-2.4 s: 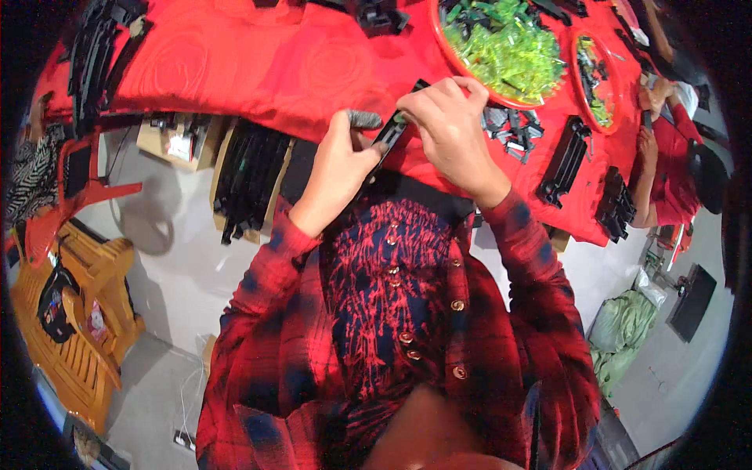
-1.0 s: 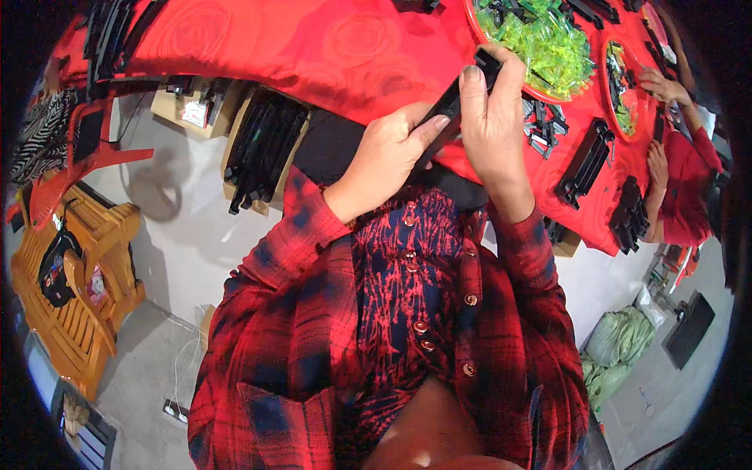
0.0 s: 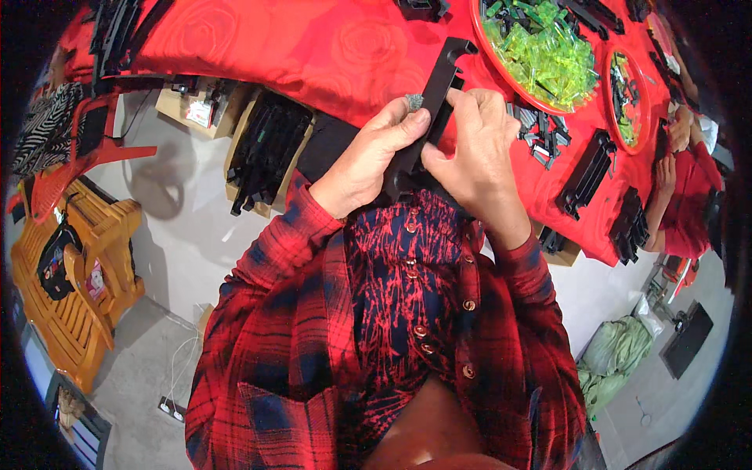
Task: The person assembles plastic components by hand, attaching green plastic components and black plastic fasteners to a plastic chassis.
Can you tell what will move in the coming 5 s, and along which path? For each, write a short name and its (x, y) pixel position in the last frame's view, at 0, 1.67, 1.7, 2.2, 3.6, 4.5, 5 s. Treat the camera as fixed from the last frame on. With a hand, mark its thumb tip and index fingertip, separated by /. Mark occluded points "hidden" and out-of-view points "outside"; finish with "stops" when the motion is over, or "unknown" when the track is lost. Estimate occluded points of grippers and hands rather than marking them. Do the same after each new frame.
black plastic chassis: (428, 115) (444, 135) (448, 140) (426, 84) (420, 126) (258, 171) hidden
left hand: (422, 111)/(438, 103) (418, 125)/(428, 114) (417, 126)/(426, 113) (426, 123)/(422, 81) (415, 147)/(407, 114) (248, 196)/(242, 198) (251, 156)/(243, 155)
right hand: (430, 146)/(449, 92) (438, 154)/(461, 118) (442, 154)/(465, 119) (498, 142)/(464, 131) (432, 142)/(443, 108) (455, 132)/(447, 122) (456, 145)/(448, 134)

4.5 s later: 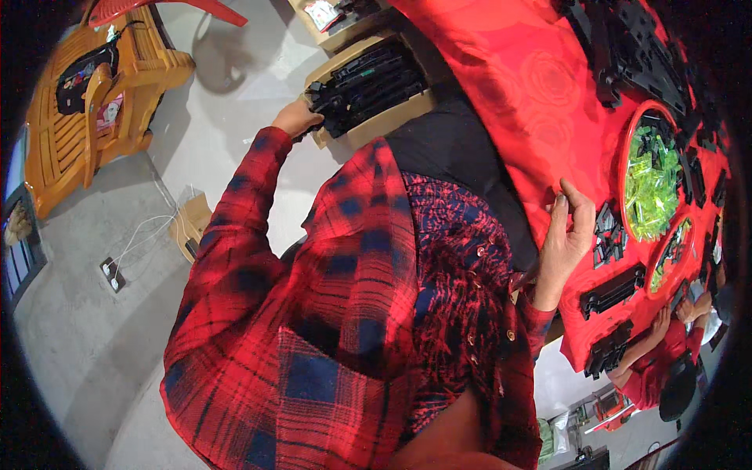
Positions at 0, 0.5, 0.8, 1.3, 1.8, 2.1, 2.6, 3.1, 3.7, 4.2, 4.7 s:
black plastic chassis: hidden hidden hidden outside outside outside outside outside (590, 182) (586, 181) (588, 150)
left hand: (322, 116)/(314, 114) (350, 83)/(343, 77) (360, 64)/(354, 61) (360, 62)/(357, 57) (360, 63)/(355, 60) (345, 55)/(341, 51) outside outside (537, 173)/(575, 134) (578, 166)/(566, 180) (581, 137)/(585, 145)
right hand: (562, 197)/(563, 185) (555, 206)/(556, 194) (546, 204)/(548, 192) (538, 209)/(541, 197) (544, 205)/(546, 192) (542, 200)/(546, 186) (549, 189)/(553, 181) (551, 189)/(552, 180) (611, 186)/(603, 170) (612, 193)/(597, 179) (629, 226)/(633, 234)

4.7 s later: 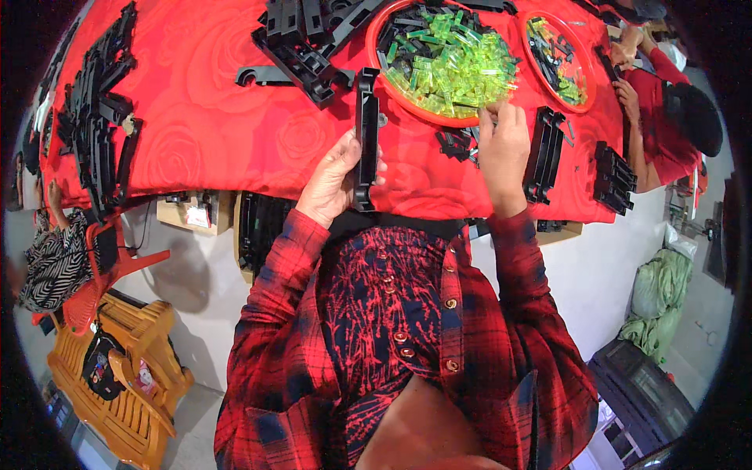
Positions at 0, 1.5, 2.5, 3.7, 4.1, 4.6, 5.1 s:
translucent green plastic insert: hidden (411, 116) (370, 135) (375, 145) (374, 146) (371, 131) (366, 129)
right hand: (481, 112)/(492, 111) (426, 115)/(425, 107) (381, 125)/(376, 119) (379, 127)/(379, 121) (385, 136)/(368, 119) (374, 140)/(393, 114) (367, 137)/(379, 126)

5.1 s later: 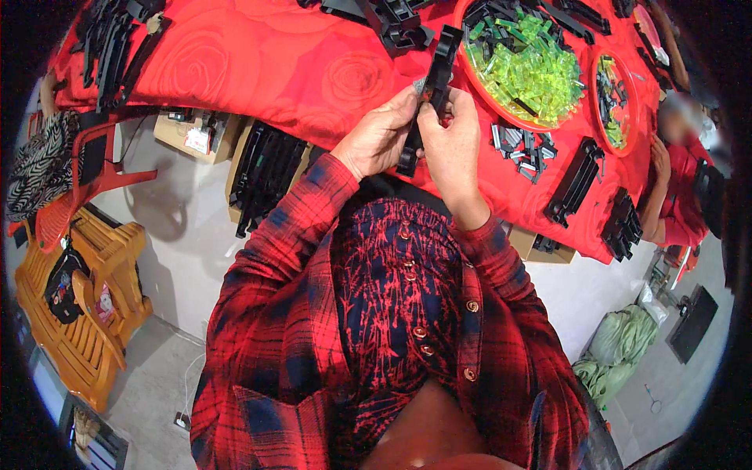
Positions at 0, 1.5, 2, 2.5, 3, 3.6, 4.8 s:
black plastic chassis: (428, 101) (433, 106) (430, 111) (444, 113) (433, 117) (439, 129) (438, 127)
translucent green plastic insert: (424, 95) hidden hidden (433, 111) (429, 122) (438, 128) (438, 127)
left hand: (412, 98)/(434, 85) (413, 97)/(430, 84) (408, 103)/(426, 95) (429, 121)/(425, 96) (439, 142)/(431, 109) (427, 130)/(438, 135) (425, 129)/(437, 128)
right hand: (423, 103)/(437, 97) (428, 107)/(439, 101) (421, 110)/(435, 112) (442, 118)/(435, 107) (467, 125)/(459, 118) (456, 127)/(444, 128) (451, 129)/(444, 124)

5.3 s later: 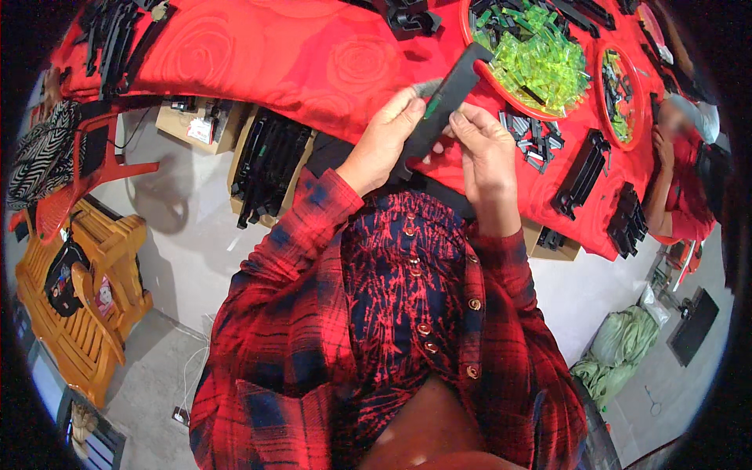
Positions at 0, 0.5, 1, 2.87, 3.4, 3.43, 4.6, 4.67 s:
black plastic chassis: (439, 112) (437, 113) (433, 106) (444, 117) (450, 124) (449, 124) (442, 116) (440, 117)
translucent green plastic insert: (432, 107) hidden hidden (441, 112) (443, 126) (443, 126) (440, 109) (439, 110)
left hand: (424, 102)/(444, 102) (410, 100)/(448, 114) (416, 96)/(445, 113) (442, 115)/(458, 133) (443, 130)/(454, 148) (443, 131)/(453, 149) (442, 120)/(456, 133) (440, 119)/(455, 133)
right hand: (455, 116)/(446, 110) (434, 117)/(439, 106) (426, 118)/(433, 104) (438, 118)/(442, 116) (446, 116)/(444, 115) (446, 117)/(442, 115) (435, 127)/(438, 112) (435, 128)/(439, 114)

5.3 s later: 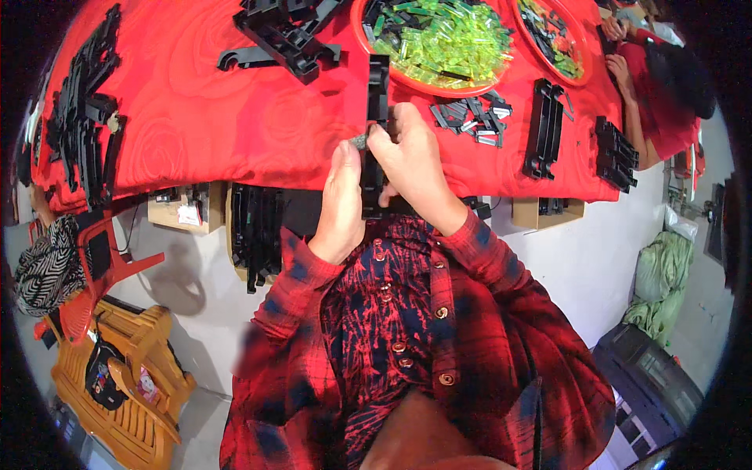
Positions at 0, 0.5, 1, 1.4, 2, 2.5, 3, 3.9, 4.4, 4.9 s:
black plastic chassis: (376, 135) (353, 156) (358, 163) (359, 167) (352, 176) (348, 177) (359, 178) (382, 182) (386, 184) (390, 189)
translucent green plastic insert: (359, 142) (351, 150) (354, 159) (356, 166) (350, 175) (346, 174) (356, 173) (378, 179) (382, 179) hidden
small black fastener strip: (454, 75) (451, 73) (446, 80) (440, 89) (377, 189) (394, 195) (400, 186) (391, 185) (385, 191) (385, 195)
left hand: (343, 139)/(377, 141) (352, 163)/(367, 168) (364, 175)/(370, 175) (377, 193)/(375, 176) (359, 187)/(372, 178) (377, 203)/(370, 177) (347, 180)/(374, 176) (359, 186)/(393, 176) (363, 185)/(393, 180) (367, 186)/(397, 187)
right hand: (374, 127)/(386, 123) (463, 77)/(468, 71) (453, 72)/(459, 65) (449, 90)/(454, 86) (408, 190)/(387, 178) (422, 177)/(415, 151) (416, 174)/(415, 170) (408, 169)/(408, 169) (401, 167)/(405, 167) (398, 172)/(403, 175)

